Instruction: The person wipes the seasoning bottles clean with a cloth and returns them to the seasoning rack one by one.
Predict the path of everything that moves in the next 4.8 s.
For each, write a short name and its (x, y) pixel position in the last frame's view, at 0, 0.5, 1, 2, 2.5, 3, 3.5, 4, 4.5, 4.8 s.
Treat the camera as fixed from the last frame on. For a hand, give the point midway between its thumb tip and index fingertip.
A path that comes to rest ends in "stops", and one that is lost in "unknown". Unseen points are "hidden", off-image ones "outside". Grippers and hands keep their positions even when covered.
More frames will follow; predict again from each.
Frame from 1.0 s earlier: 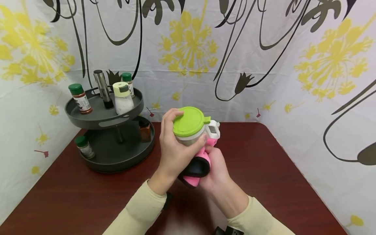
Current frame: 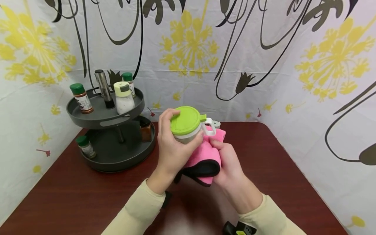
seasoning jar with lime green lid and white handle: (186, 125) (187, 126) (195, 127) (185, 130) (189, 128) (194, 129) (190, 128) (184, 127) (154, 140) (133, 138)
pink cloth with black trim: (204, 159) (199, 164) (198, 167) (205, 159) (202, 166) (207, 162) (212, 155) (197, 166) (203, 167) (211, 165)
left hand: (195, 123) (196, 121) (200, 121) (189, 123) (194, 122) (198, 123) (196, 122) (191, 121) (159, 129) (134, 129)
right hand: (208, 135) (200, 138) (200, 139) (208, 136) (205, 138) (207, 138) (215, 133) (201, 141) (213, 150) (221, 148)

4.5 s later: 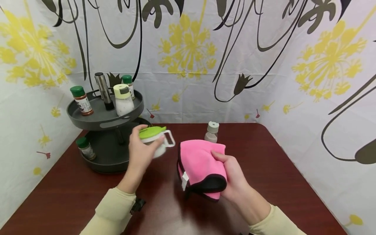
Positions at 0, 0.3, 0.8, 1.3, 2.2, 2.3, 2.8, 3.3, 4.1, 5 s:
seasoning jar with lime green lid and white handle: (153, 141) (132, 139) (131, 144) (127, 147) stops
pink cloth with black trim: (201, 167) (209, 165) (212, 164) (216, 166) (223, 159) (224, 158) (228, 154) (198, 170) (204, 168) (195, 169)
glass shaker with pale mint cap: (211, 133) (211, 133) (211, 133) (211, 133) (201, 127) (194, 124) (175, 137) (192, 134) (188, 137) (177, 128)
left hand: (158, 130) (133, 130) (135, 141) (183, 129) (203, 119) (196, 116) (170, 131) (189, 137) (191, 144) (185, 136)
right hand: (211, 150) (219, 148) (222, 147) (227, 151) unknown

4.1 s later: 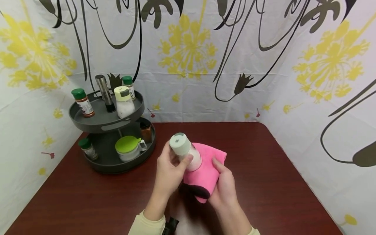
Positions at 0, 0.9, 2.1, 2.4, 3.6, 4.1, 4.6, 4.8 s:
pink cloth with black trim: (204, 170) (195, 170) (204, 158) (194, 169) (197, 165) (191, 170) (194, 164) (196, 163)
glass shaker with pale mint cap: (186, 151) (178, 143) (183, 140) (181, 139) (175, 139) (177, 137) (179, 138) (176, 138)
left hand: (191, 147) (184, 139) (188, 135) (187, 135) (179, 134) (181, 132) (183, 133) (180, 134)
right hand: (211, 153) (205, 154) (209, 144) (203, 150) (203, 148) (198, 152) (200, 147) (204, 148)

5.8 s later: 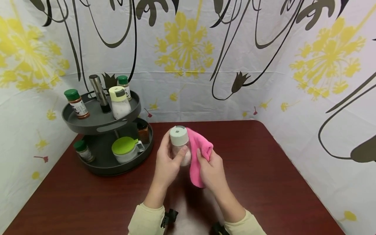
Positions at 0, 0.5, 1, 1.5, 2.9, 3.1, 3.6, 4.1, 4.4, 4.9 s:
pink cloth with black trim: (199, 153) (204, 155) (195, 151) (197, 150) (188, 163) (191, 164) (189, 160) (198, 152) (191, 162) (193, 151)
glass shaker with pale mint cap: (180, 145) (172, 150) (182, 148) (183, 149) (175, 144) (177, 146) (175, 145) (183, 145) stops
left hand: (183, 137) (176, 137) (189, 144) (189, 142) (181, 136) (183, 137) (180, 139) (184, 139) (179, 137) (183, 139)
right hand: (200, 151) (211, 149) (196, 147) (198, 146) (190, 153) (192, 151) (191, 154) (198, 147) (194, 158) (195, 149)

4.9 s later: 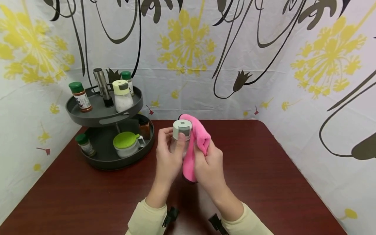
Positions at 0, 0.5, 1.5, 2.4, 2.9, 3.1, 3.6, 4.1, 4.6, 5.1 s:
pink cloth with black trim: (194, 144) (198, 146) (198, 141) (190, 162) (192, 147) (190, 160) (191, 153) (195, 140) (194, 153) (188, 158)
right hand: (197, 141) (199, 141) (201, 139) (193, 150) (194, 145) (193, 149) (194, 148) (198, 139) (196, 140) (192, 148)

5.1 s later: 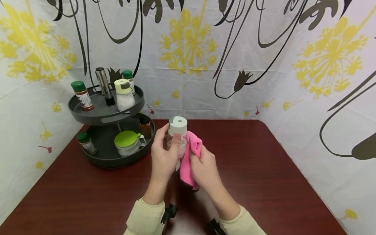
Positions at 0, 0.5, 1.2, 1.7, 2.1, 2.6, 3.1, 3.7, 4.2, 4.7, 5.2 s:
pink cloth with black trim: (189, 157) (190, 153) (195, 140) (196, 139) (189, 157) (195, 139) (196, 147) (192, 157) (191, 153) (196, 140) (195, 149)
right hand: (193, 148) (193, 148) (197, 139) (197, 133) (192, 149) (197, 133) (197, 138) (194, 147) (194, 145) (197, 134) (196, 139)

